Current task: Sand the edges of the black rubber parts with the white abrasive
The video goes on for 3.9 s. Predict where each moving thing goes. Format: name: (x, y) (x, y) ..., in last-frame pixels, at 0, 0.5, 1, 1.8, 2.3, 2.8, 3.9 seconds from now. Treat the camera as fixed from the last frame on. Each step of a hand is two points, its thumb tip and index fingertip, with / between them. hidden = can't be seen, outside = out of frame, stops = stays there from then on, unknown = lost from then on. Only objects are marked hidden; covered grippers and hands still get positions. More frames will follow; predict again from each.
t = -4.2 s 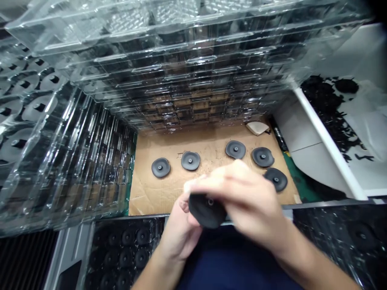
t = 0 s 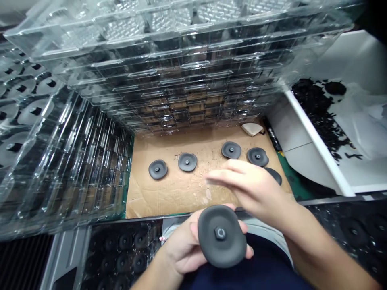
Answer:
black rubber disc: (221, 235) (217, 225) (209, 221) (201, 195) (204, 205) (211, 220) (209, 205)
white abrasive wedge: (213, 180) (235, 177) (221, 185) (186, 203) (227, 206) (190, 195) (216, 178)
left hand: (226, 229)/(238, 213) (216, 223)/(227, 196) (209, 222)/(213, 188) (199, 215)/(192, 177) (204, 223)/(202, 180) (205, 216)/(217, 188) (214, 223)/(174, 180)
right hand: (224, 184)/(204, 186) (232, 184)/(222, 173) (218, 198)/(195, 211) (214, 223)/(193, 212) (230, 208)/(213, 201) (221, 188)/(198, 190) (234, 195)/(228, 190)

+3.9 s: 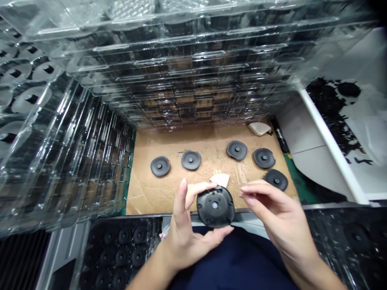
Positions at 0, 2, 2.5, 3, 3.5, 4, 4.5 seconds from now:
black rubber disc: (215, 207) outside outside outside hidden hidden hidden
black rubber disc: hidden outside (358, 159) (239, 195) (206, 212) (184, 192) (186, 184)
white abrasive wedge: (220, 180) (220, 180) (220, 180) (220, 180) (220, 180) (218, 181) (214, 185)
left hand: (220, 226)/(183, 182) outside (336, 181)/outside (237, 208)/(225, 173) (192, 217)/(210, 191) (173, 193)/(189, 181) (172, 185)/(184, 169)

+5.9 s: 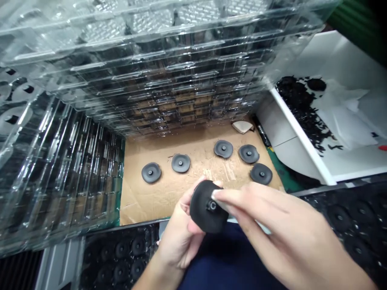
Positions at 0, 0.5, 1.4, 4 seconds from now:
black rubber disc: (209, 206) (213, 232) (191, 220) (194, 203)
white abrasive wedge: (221, 201) (187, 203) (212, 173) (171, 220)
left hand: (209, 201)/(210, 179) (211, 222)/(228, 219) (175, 223)/(196, 192) (192, 218)/(199, 191)
right hand: (236, 208)/(216, 199) (205, 204)/(186, 208) (213, 175)/(209, 169) (207, 234)/(173, 238)

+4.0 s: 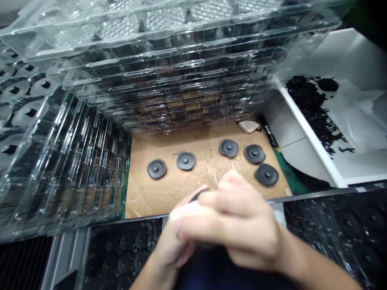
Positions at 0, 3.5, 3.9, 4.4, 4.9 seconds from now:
black rubber disc: (200, 198) (214, 217) (201, 201) (197, 194) (204, 202)
white abrasive wedge: (180, 212) hidden (216, 180) (186, 207) (220, 208)
left hand: (198, 213)/(205, 187) (210, 216)/(210, 188) (199, 212)/(192, 178) (197, 202)/(192, 179) (201, 207)/(200, 177)
right hand: (217, 225)/(182, 229) (215, 209)/(191, 216) (220, 180)/(213, 175) (203, 218)/(183, 209) (231, 210)/(211, 205)

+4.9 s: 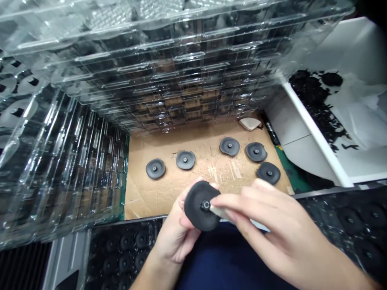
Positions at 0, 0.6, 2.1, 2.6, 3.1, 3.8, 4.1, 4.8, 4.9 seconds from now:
black rubber disc: (203, 205) (200, 215) (195, 201) (206, 208) (212, 234) (201, 223) (195, 197) (197, 193) (192, 203)
white abrasive wedge: (220, 212) hidden (204, 226) (222, 202) (202, 209) (164, 222) (170, 214) (183, 199) (197, 229)
left hand: (201, 211)/(199, 178) (189, 225)/(199, 186) (200, 205)/(197, 178) (204, 210)/(202, 174) (209, 211)/(225, 206) (196, 218)/(209, 191) (197, 212)/(206, 187) (192, 198)/(196, 179) (199, 203)/(193, 179)
right hand: (232, 214)/(211, 210) (224, 192)/(216, 188) (206, 220)/(188, 217) (241, 207)/(217, 199) (206, 196)/(188, 205) (208, 224)/(178, 218) (201, 213)/(175, 219) (206, 217)/(186, 205) (196, 220)/(179, 221)

